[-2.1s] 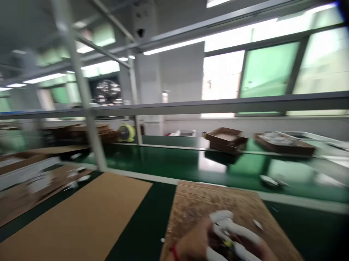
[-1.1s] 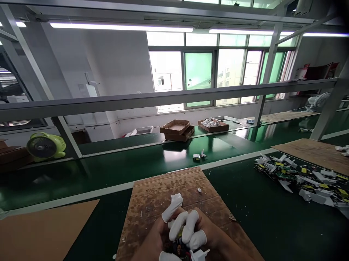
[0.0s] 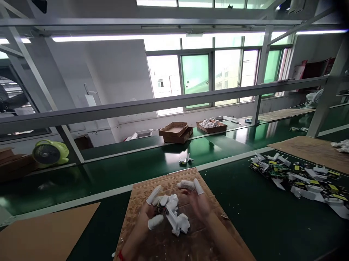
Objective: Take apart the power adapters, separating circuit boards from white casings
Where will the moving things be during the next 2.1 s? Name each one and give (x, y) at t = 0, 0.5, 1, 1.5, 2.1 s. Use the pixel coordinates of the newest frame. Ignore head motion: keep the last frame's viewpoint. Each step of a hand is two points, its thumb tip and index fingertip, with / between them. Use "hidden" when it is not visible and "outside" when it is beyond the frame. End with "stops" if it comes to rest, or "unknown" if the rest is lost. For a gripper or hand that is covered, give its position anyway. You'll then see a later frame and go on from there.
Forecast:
adapter circuit board with white plug: (166, 208) (140, 177) (121, 169) stops
adapter circuit board with white plug: hidden hidden hidden (267, 172) (159, 199)
left hand: (163, 211)/(159, 187) (128, 181)/(128, 174) (160, 199)/(160, 196) (165, 204)/(168, 203) (160, 197)/(170, 197)
right hand: (192, 180)/(182, 185) (195, 176)/(189, 183) (241, 174)/(237, 166) (267, 172)/(266, 178) (171, 207)/(163, 206)

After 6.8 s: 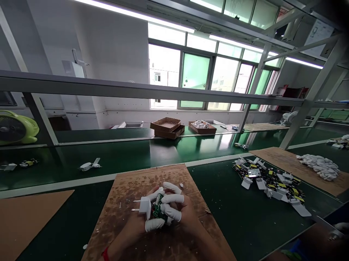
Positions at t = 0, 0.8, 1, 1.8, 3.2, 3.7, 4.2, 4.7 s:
adapter circuit board with white plug: (154, 208) (154, 221) (158, 214) (157, 227) (160, 216) (160, 219) (159, 222) (155, 222)
left hand: (165, 220)/(164, 189) (163, 240)/(170, 210) (166, 235)/(171, 210) (160, 241)/(177, 216) (172, 230)/(174, 200) (169, 229)/(166, 194) unknown
right hand: (165, 210)/(162, 197) (166, 228)/(158, 203) (166, 226)/(156, 203) (163, 235)/(154, 215) (173, 192)/(160, 194) (164, 210)/(156, 204) (168, 206)/(160, 217) (164, 210)/(155, 209)

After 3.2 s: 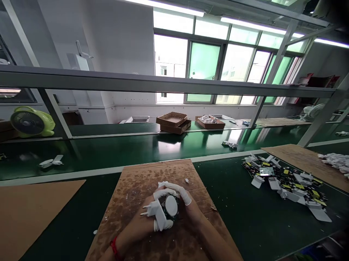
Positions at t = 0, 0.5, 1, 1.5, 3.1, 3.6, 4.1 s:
adapter circuit board with white plug: (164, 210) (164, 213) (162, 215) (158, 216) (159, 194) (155, 188) (151, 182)
left hand: (175, 224)/(178, 195) (172, 223)/(170, 188) unknown
right hand: (177, 187)/(164, 188) (167, 204)/(160, 198) (172, 201)/(164, 211) (168, 205)/(159, 203) (195, 181)/(191, 172) unknown

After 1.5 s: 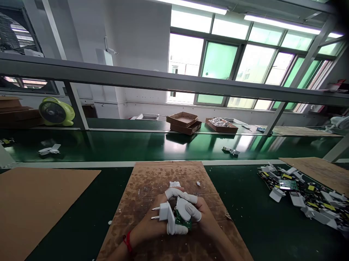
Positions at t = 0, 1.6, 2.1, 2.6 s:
adapter circuit board with white plug: (176, 215) (174, 193) (170, 186) (166, 180)
left hand: (191, 232)/(191, 195) (175, 196)/(172, 182) unknown
right hand: (186, 206)/(175, 202) (216, 185)/(212, 175) unknown

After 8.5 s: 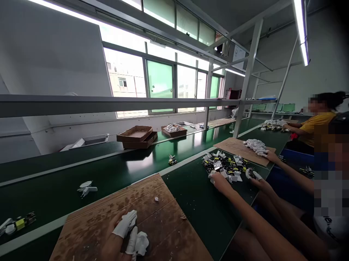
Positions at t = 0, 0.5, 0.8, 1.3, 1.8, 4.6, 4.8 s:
adapter circuit board with white plug: (216, 169) (158, 247) (124, 219) (112, 216) (110, 217) (132, 252) (132, 250)
left hand: (131, 230)/(131, 213) (138, 231)/(152, 223) (119, 220)/(129, 213) (110, 221)/(114, 205) (108, 221)/(113, 206) unknown
right hand: (208, 178)/(207, 178) (165, 220)/(159, 210) (144, 195)/(142, 194) outside (122, 252)/(126, 252) (142, 230)/(130, 227) (146, 217)/(133, 223)

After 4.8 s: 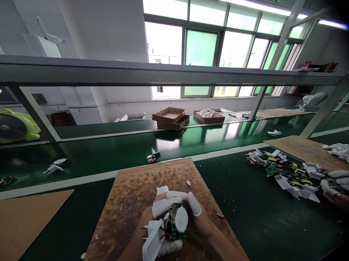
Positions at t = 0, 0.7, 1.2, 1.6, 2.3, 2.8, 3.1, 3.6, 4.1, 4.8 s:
adapter circuit board with white plug: (169, 226) (163, 212) (164, 212) (135, 184) (159, 203) (165, 210) (163, 206) (160, 203) (159, 199) (150, 192)
right hand: (184, 200)/(169, 199) (173, 208)/(167, 192) (173, 210)/(164, 195) (161, 230)/(158, 217) (170, 199)/(169, 202) (180, 189)/(178, 194) (182, 188)/(182, 192) (176, 196)/(179, 194) (169, 202)/(170, 200) (179, 194)/(177, 192)

